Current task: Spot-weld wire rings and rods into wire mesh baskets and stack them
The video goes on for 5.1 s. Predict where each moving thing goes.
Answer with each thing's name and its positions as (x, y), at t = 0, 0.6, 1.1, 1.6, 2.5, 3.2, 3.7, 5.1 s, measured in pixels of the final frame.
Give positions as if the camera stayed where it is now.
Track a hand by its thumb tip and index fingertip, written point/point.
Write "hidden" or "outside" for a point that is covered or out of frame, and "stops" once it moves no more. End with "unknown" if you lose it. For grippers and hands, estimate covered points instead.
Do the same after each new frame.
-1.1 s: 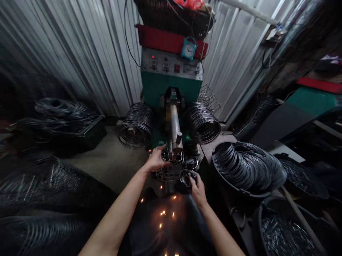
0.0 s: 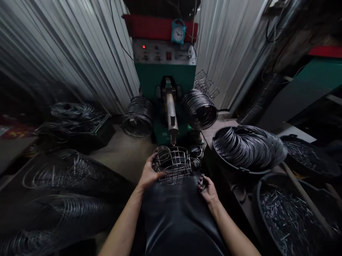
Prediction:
round welded wire basket: (172, 165) (168, 169) (174, 167) (175, 171) (174, 163) (172, 157) (173, 150) (172, 161)
bunch of short metal rods: (202, 183) (209, 180) hidden hidden hidden hidden (195, 169) (197, 179)
left hand: (167, 171)/(157, 153) (161, 175)/(152, 157) (170, 173)/(164, 153) (173, 177)/(170, 155) (170, 169)/(168, 148) (171, 157)/(167, 140) (170, 151)/(163, 137) (170, 168)/(164, 154)
right hand: (203, 175)/(203, 176) (203, 177)/(203, 176) (188, 172)/(186, 172) (182, 173)/(176, 173) (177, 168)/(174, 167) (175, 155)/(173, 155) (193, 165)/(193, 163) (193, 186)/(190, 178)

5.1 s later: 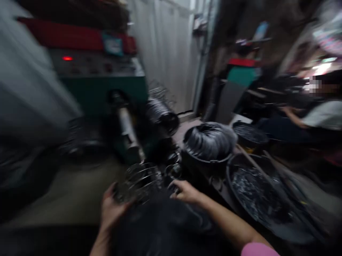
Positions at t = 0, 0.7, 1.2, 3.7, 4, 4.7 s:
round welded wire basket: (141, 182) (151, 186) (150, 181) (143, 178) (141, 177) (124, 173)
bunch of short metal rods: (174, 188) hidden hidden (183, 201) (168, 164) hidden
left hand: (141, 191)/(129, 178) (147, 196)/(138, 174) (144, 190)/(136, 170) (142, 178)/(131, 162) (129, 164)/(128, 163) (119, 165)/(122, 162)
right hand: (171, 198)/(166, 192) (155, 193)/(148, 192) (151, 189)/(145, 189) (180, 198)/(181, 200) (160, 166)/(161, 168) (141, 152)/(145, 155)

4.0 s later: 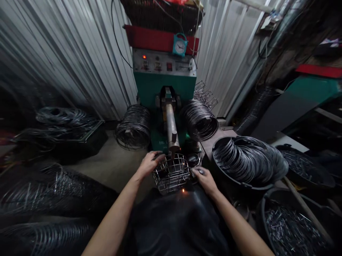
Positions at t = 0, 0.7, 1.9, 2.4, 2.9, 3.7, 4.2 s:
round welded wire basket: (172, 173) (158, 163) outside outside (17, 186) (25, 186) (25, 185)
bent wire grid basket frame: hidden (175, 175) (163, 188) (162, 184) (161, 180) (161, 184) (162, 184)
bunch of short metal rods: (199, 171) hidden (176, 174) (176, 174) (177, 174) (176, 177) (178, 178)
left hand: (165, 157)/(163, 154) (156, 153)/(158, 151) outside outside (31, 195)/(40, 195) (38, 200)/(47, 198) (33, 200)/(42, 195)
right hand: (191, 170)/(190, 171) (175, 149)/(177, 152) (167, 180)/(172, 180) unknown

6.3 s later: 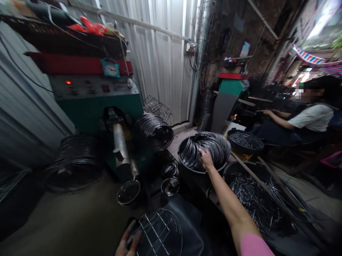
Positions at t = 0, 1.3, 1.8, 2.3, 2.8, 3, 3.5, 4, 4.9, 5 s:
bent wire grid basket frame: hidden (154, 226) (155, 228) (154, 236) (151, 255) (149, 255) (143, 254) (149, 250) stops
steel wire ring: hidden hidden (172, 152) (180, 143) (178, 187) (167, 192) (142, 246) (149, 250) stops

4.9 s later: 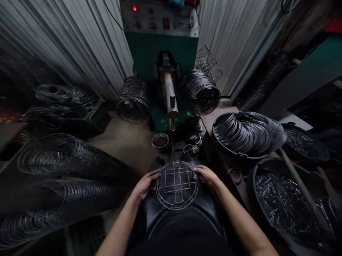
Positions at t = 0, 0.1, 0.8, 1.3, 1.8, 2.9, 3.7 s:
left hand: (160, 174)/(162, 170) (160, 174)/(162, 170) (161, 179)/(161, 172) (160, 202)/(158, 175) (167, 204)/(158, 176) (161, 180)/(162, 173) (168, 199)/(159, 174)
right hand: (193, 168)/(195, 170) (193, 169)/(195, 171) (192, 172)/(188, 168) (193, 179)/(190, 169) (193, 181)/(191, 171) (193, 176)/(190, 171) (194, 181)/(192, 173)

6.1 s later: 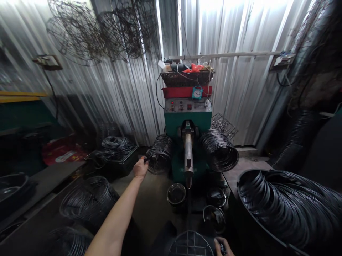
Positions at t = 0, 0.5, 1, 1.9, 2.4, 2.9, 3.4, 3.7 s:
steel wire ring: (156, 163) (156, 164) (162, 168) (185, 230) outside outside outside outside
left hand: (146, 161)/(146, 158) (152, 155)/(152, 154) (157, 168)/(157, 167) (166, 231)/(165, 227) (163, 253)/(165, 234) outside/(171, 245) outside/(169, 248) outside/(169, 250)

